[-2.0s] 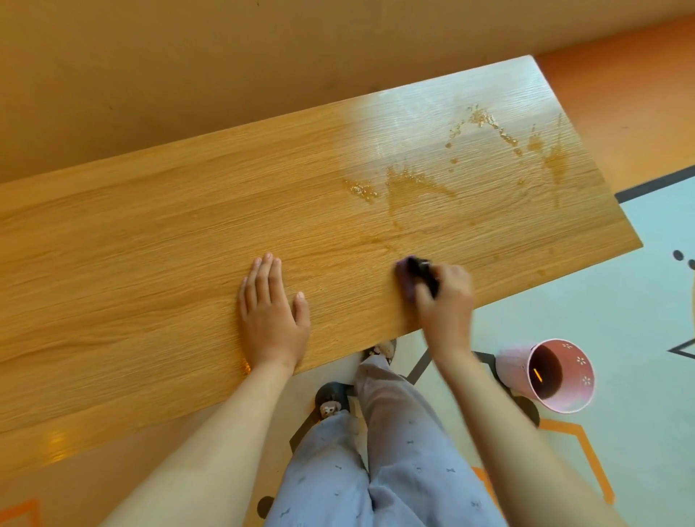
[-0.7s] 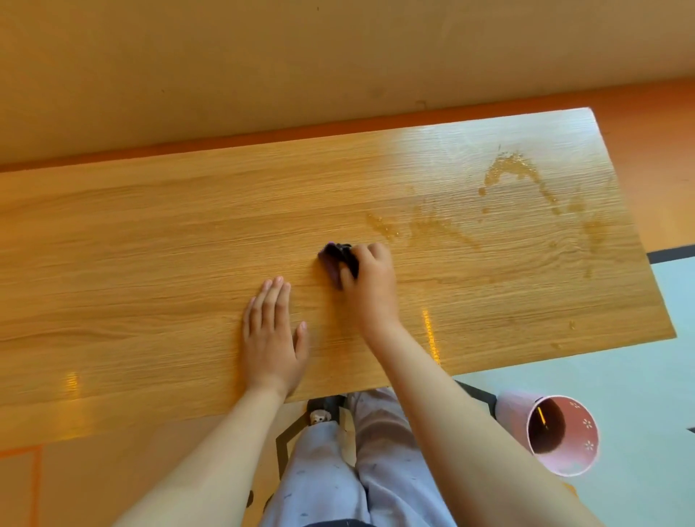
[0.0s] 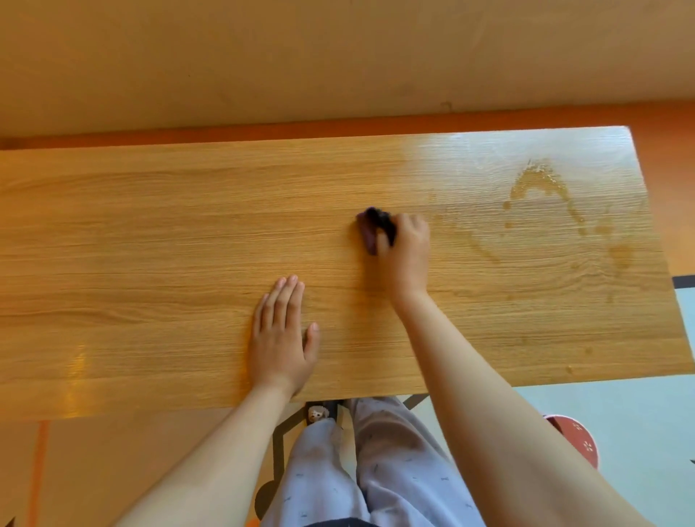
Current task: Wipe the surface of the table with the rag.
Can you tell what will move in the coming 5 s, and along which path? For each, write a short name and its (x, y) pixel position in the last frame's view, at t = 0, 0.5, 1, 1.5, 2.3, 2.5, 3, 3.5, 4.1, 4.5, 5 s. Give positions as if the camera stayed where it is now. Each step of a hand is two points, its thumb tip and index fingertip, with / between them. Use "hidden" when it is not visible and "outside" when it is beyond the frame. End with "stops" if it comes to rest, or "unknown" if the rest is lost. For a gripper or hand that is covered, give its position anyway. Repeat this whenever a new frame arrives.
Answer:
purple rag with black trim: (376, 228) (370, 219) (453, 194) (448, 163) (369, 137) (417, 138) (481, 135) (472, 165) (486, 320) (557, 365) (471, 351)
left hand: (311, 322)/(297, 283) (319, 220)/(303, 190) (321, 209)/(306, 181) (322, 208)/(306, 180) (321, 209)/(305, 181) (321, 209)/(306, 182) (331, 221)/(309, 192) (417, 294)/(400, 259) stops
right hand: (387, 233)/(391, 227) (383, 224)/(386, 216) (458, 201)/(464, 197) (456, 168)/(462, 162) (382, 135)/(382, 124) (429, 137)/(429, 132) (493, 131)/(486, 119) (480, 158)/(470, 149) (493, 321)/(487, 309) (566, 371)/(566, 361) (477, 363)/(479, 352)

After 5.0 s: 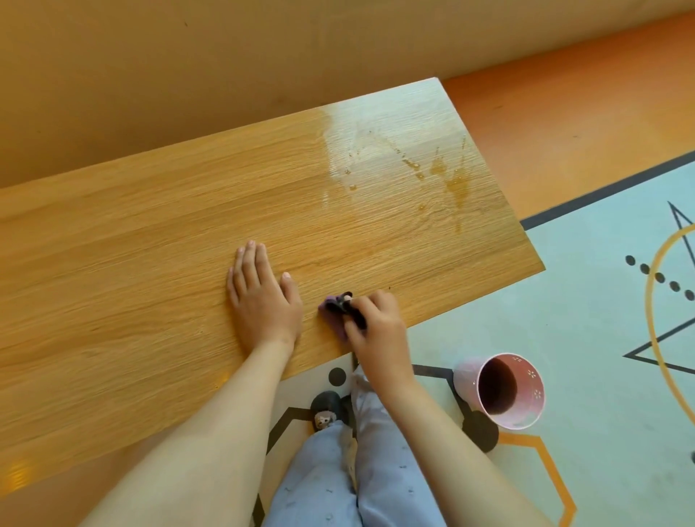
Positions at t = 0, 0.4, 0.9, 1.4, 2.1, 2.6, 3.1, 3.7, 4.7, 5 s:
purple rag with black trim: (342, 313) (441, 269) (449, 225) (399, 215) (417, 168) (394, 143) (363, 136) (307, 136) (406, 82) (408, 111)
left hand: (281, 274)/(255, 246) (281, 274)/(255, 247) (281, 274)/(255, 247) (281, 275)/(256, 248) (282, 274)/(256, 247) (281, 274)/(256, 249) (283, 256)/(262, 238) (290, 203)/(265, 181) stops
right hand: (351, 322)/(350, 311) (446, 277)/(448, 269) (456, 227)/(459, 225) (407, 219)/(406, 213) (425, 168)/(430, 166) (401, 143)/(404, 140) (374, 133)/(375, 129) (321, 133)/(321, 133) (414, 78)/(412, 76) (415, 107)/(410, 101)

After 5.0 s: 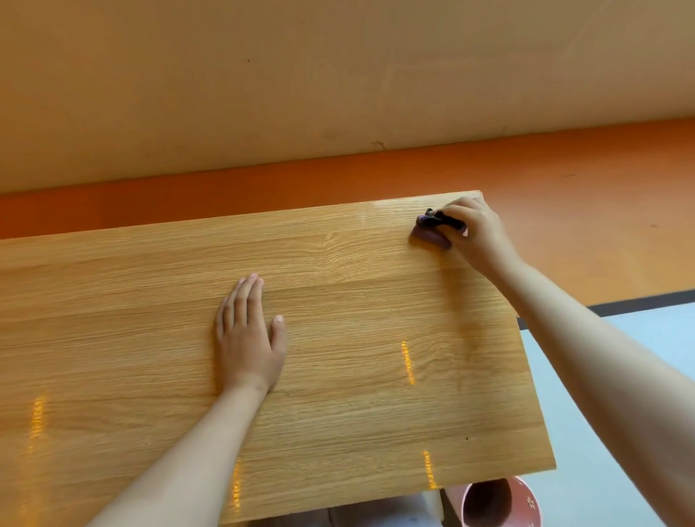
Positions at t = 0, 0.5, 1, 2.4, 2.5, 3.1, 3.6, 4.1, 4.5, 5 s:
purple rag with black trim: (435, 228) (448, 355) (478, 456) (556, 420) (530, 412) (482, 360) (505, 326) (521, 298) (476, 276) (458, 251)
left hand: (277, 316)/(258, 280) (277, 316)/(259, 283) (303, 340)/(284, 294) (383, 368)/(369, 325) stops
right hand: (445, 227)/(441, 217) (454, 357)/(450, 341) (490, 459)/(490, 459) (560, 425)/(570, 428) (530, 418)/(540, 420) (484, 364)/(492, 361) (507, 331)/(513, 328) (525, 300)/(531, 301) (484, 283)/(486, 276) (468, 255)/(472, 250)

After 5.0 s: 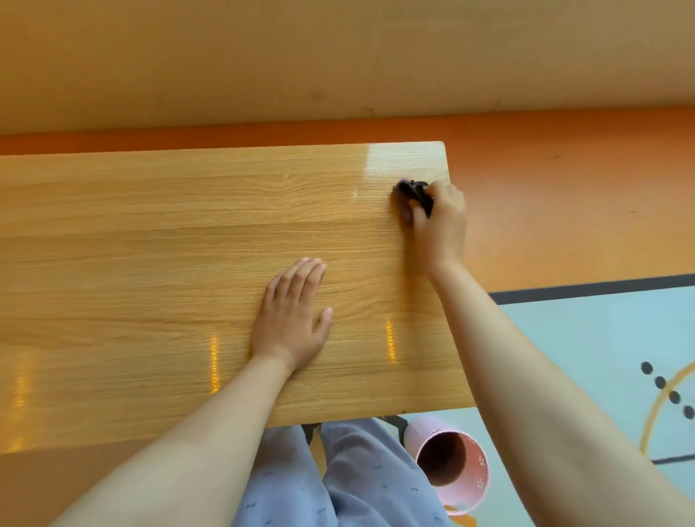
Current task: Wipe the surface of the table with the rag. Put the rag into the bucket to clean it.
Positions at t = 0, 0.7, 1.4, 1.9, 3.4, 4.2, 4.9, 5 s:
purple rag with black trim: (412, 199) (449, 155) (441, 142) (464, 244) (175, 374) (286, 457) outside outside
left hand: (328, 308)/(319, 267) (328, 306)/(318, 264) (328, 307)/(318, 266) (328, 308)/(320, 266) (133, 410)/(121, 368) (128, 398)/(135, 369) outside outside
right hand: (421, 203)/(425, 198) (460, 156)/(465, 154) (449, 140)/(453, 136) (468, 245)/(477, 252) (180, 378)/(189, 367) (288, 457)/(298, 466) unknown

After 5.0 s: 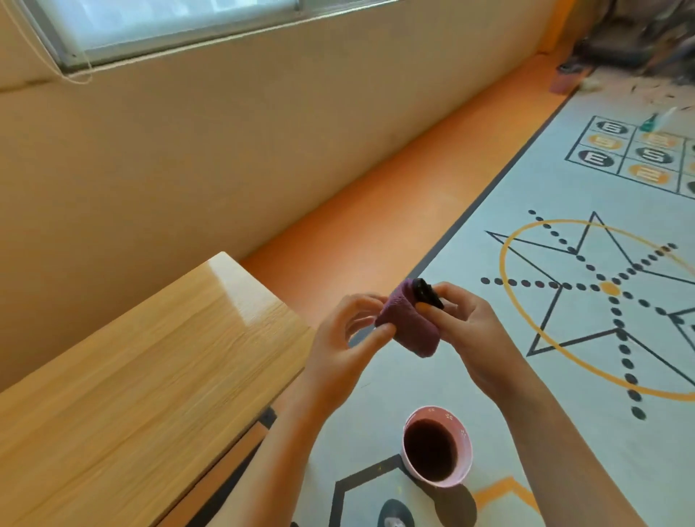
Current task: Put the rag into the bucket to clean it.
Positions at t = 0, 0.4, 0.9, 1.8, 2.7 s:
purple rag with black trim: (409, 316) (448, 313) (424, 331) (451, 353) (406, 434)
left hand: (396, 325)/(393, 314) (427, 313)/(417, 316) (419, 304)/(413, 311) (442, 351)/(438, 342) (398, 427)/(401, 430)
right hand: (417, 304)/(409, 304) (470, 302)/(469, 305) (440, 326)/(434, 311) (463, 351)/(470, 345) (415, 438)/(415, 432)

